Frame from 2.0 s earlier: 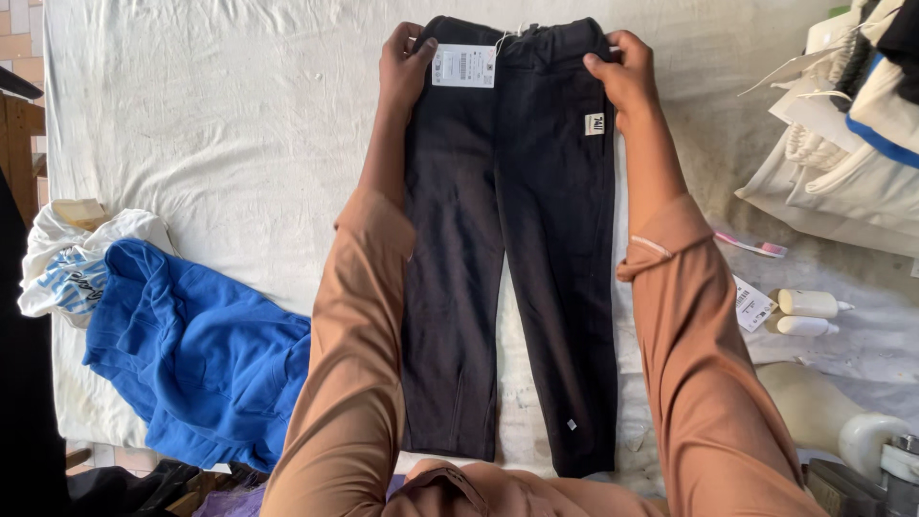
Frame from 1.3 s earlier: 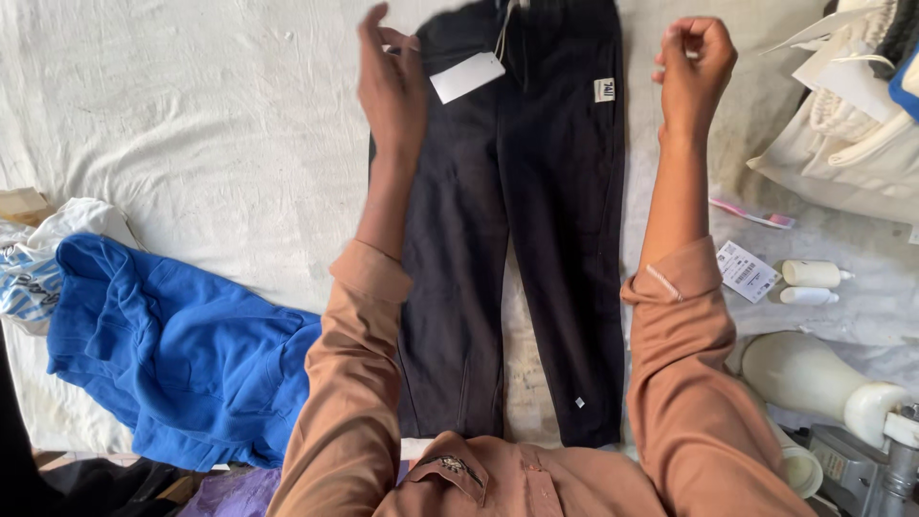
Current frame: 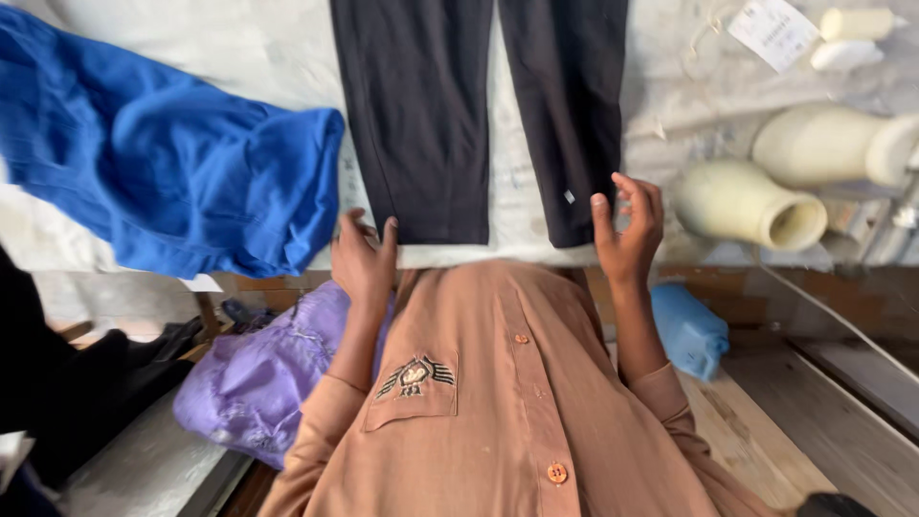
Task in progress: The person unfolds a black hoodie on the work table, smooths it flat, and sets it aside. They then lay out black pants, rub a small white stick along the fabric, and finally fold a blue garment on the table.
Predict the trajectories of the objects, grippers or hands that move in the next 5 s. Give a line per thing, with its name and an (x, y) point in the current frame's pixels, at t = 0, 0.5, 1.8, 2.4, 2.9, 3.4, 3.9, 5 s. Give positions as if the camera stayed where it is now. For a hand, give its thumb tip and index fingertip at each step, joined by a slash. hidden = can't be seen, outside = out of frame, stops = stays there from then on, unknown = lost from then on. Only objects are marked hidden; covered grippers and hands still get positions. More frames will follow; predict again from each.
black pants: (481, 86) (469, 129) (502, 86) (511, 121) stops
left hand: (395, 222)/(363, 215) (349, 221)/(335, 221) (518, 226)/(524, 213) (515, 233)/(524, 184) (516, 242)/(521, 193) (566, 212)/(547, 152) (546, 245)/(531, 184) (534, 245)/(527, 196)
right hand: (595, 196)/(617, 174) (578, 225)/(606, 213) (631, 234)/(620, 221) (556, 239)/(553, 204) (559, 229)/(552, 210) (567, 191)/(571, 195) (629, 182)/(630, 176) outside/(909, 30)

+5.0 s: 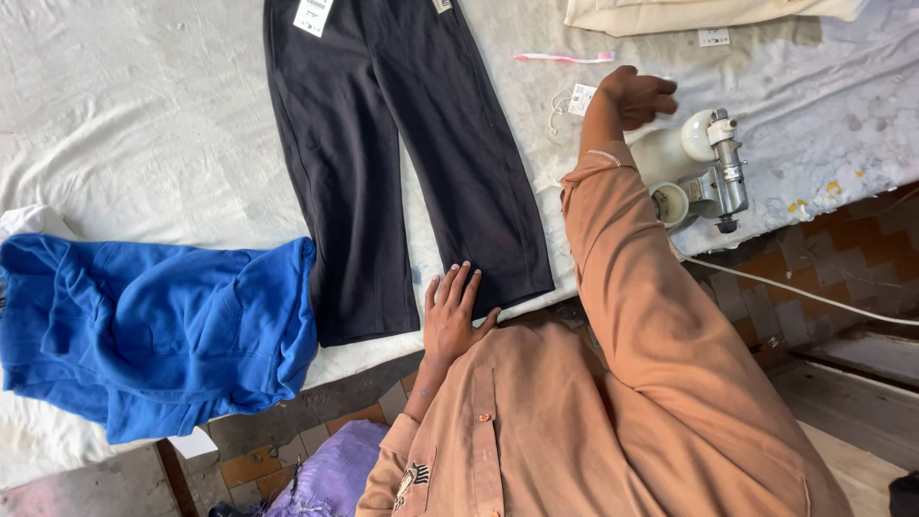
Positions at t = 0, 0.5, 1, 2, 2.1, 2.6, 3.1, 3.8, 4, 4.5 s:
small white dropper bottle: hidden hidden hidden (519, 276) (516, 273) (513, 271) (534, 252) (563, 102) (557, 109) (542, 127)
left hand: (497, 308)/(476, 270) (497, 310)/(478, 272) (495, 307)/(476, 270) (503, 290)/(480, 247) (506, 290)/(480, 243) (505, 292)/(480, 243) (506, 294)/(480, 245) (491, 285)/(474, 248) stops
right hand: (641, 66)/(669, 88) (634, 63)/(657, 74) (603, 98)/(639, 106) (514, 286)/(517, 265) (513, 283)/(512, 263) (512, 279)/(508, 262) (521, 261)/(530, 246) (549, 88)/(580, 64) (596, 48)/(605, 35) (579, 46)/(584, 46)

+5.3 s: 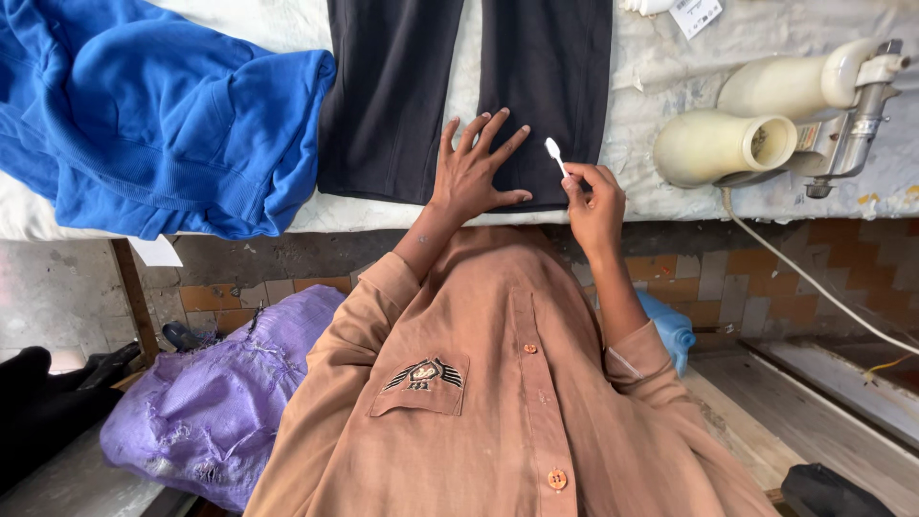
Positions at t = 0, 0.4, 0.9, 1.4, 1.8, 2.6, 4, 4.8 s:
pink and white toothbrush: (569, 178) (577, 176) (571, 191) (555, 186) (598, 160) (570, 181) (580, 153) (557, 207)
left hand: (530, 204)/(525, 132) (529, 206)/(525, 127) (524, 206)/(538, 120) (520, 212)/(539, 117) (524, 196)/(549, 131) (515, 214)/(550, 127) (513, 219)/(526, 119) (523, 207)/(515, 131)
right hand: (556, 184)/(555, 173) (569, 178)/(571, 158) (565, 195)/(545, 173) (558, 188)/(540, 169) (574, 162)/(567, 149) (539, 178)/(528, 167) (545, 166)/(533, 153) (572, 217)/(566, 209)

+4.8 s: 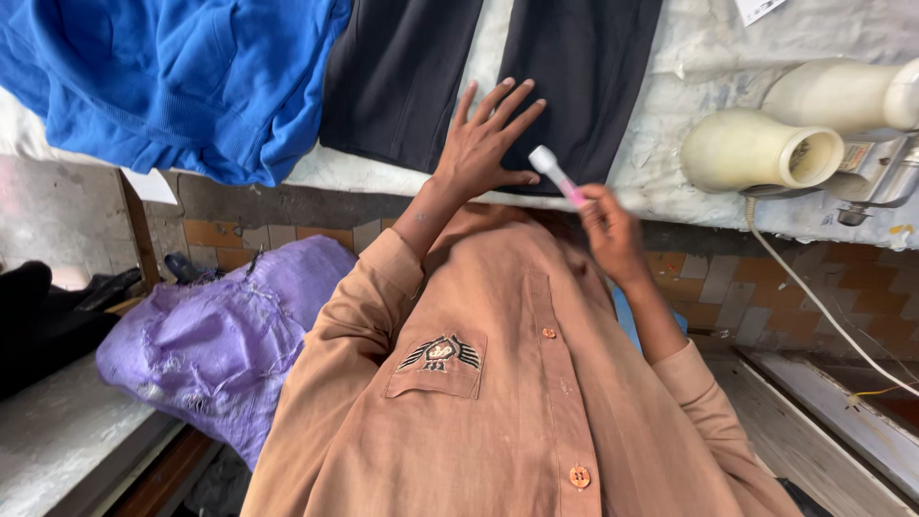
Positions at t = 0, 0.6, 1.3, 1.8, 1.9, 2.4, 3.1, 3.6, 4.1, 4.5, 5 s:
pink and white toothbrush: (573, 194) (629, 169) (650, 145) (683, 82) (683, 82) (683, 82) (617, 161) (601, 155) (595, 161) (603, 152) (586, 178)
left hand: (537, 187)/(540, 105) (523, 201)/(534, 105) (536, 199)/(544, 102) (547, 172)/(553, 112) (535, 189)/(527, 121) (510, 185)/(497, 134) (560, 185)/(544, 91) (559, 190)/(546, 90) (551, 196)/(543, 89) (540, 203)/(519, 109) (536, 202)/(513, 109)
right hand: (587, 206)/(582, 196) (627, 195)/(631, 165) (652, 159)/(664, 132) (518, 203)/(540, 146) (541, 188)/(591, 131) (590, 179)/(628, 147) (603, 172)/(597, 136) (587, 163)/(573, 142) (580, 165)/(563, 149) (587, 162)/(571, 142) (571, 180)/(552, 166)

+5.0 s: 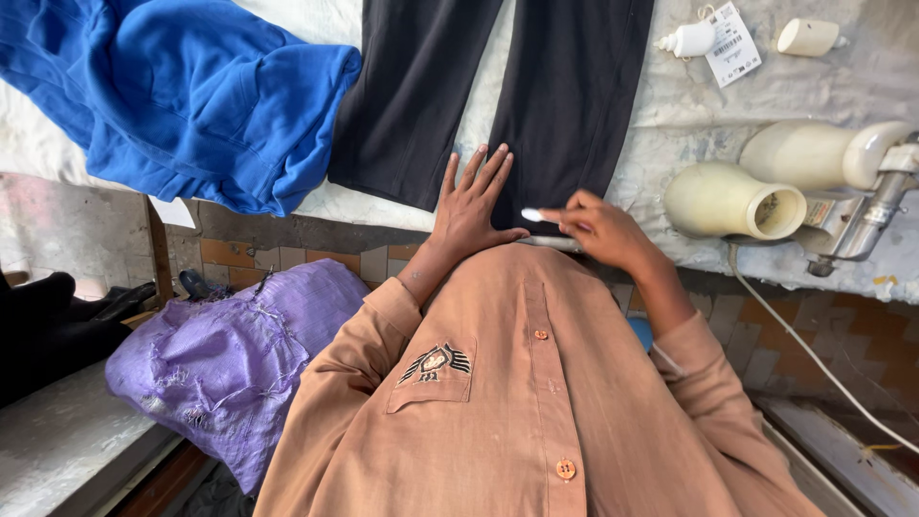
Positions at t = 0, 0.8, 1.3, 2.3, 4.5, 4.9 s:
black pants: (520, 86) (520, 86) (528, 21) (510, 45) (569, 96) (569, 104)
pink and white toothbrush: (574, 221) (688, 106) (680, 122) stops
left hand: (529, 240)/(509, 155) (489, 212)/(470, 230) (390, 202)/(399, 169) (445, 167)/(446, 146) outside (503, 238)/(519, 220)
right hand: (562, 221)/(544, 208) (639, 138)/(668, 91) (552, 212)/(554, 208) (604, 130)/(618, 112) (575, 255)/(602, 260) (600, 239)/(606, 242)

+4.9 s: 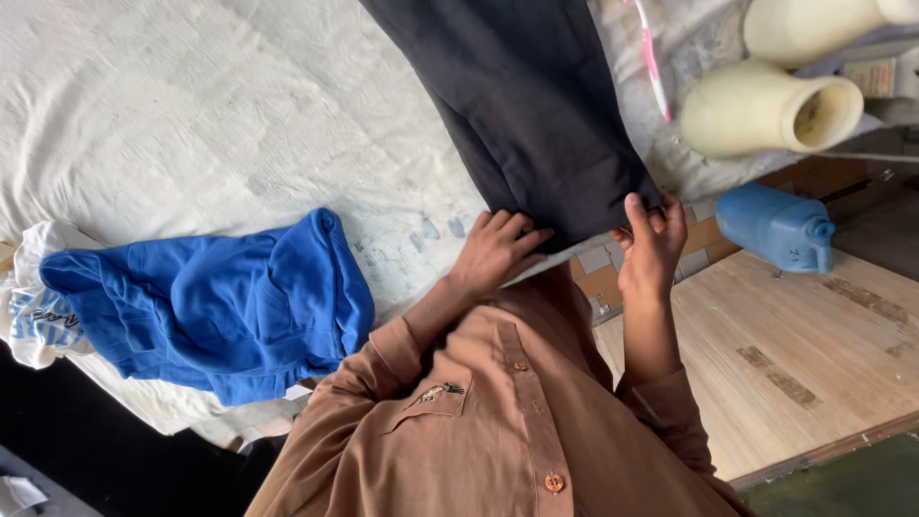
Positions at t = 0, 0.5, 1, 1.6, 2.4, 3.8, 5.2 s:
black pants: (524, 101) (513, 108) (511, 95) (483, 40) (475, 48) (496, 40) (426, 100)
tiny white sticker: hidden hidden hidden (546, 202) (587, 192) hidden hidden
left hand: (543, 258)/(547, 233) (506, 235)/(498, 226) (470, 195)/(470, 179) (542, 202)/(565, 163) (525, 191)/(530, 161) outside (408, 6)/outside
right hand: (637, 196)/(646, 191) (642, 183)/(643, 186) (611, 212)/(629, 202) (577, 226)/(583, 217) (594, 195)/(600, 203) (543, 253)/(563, 222) (562, 214)/(571, 224)

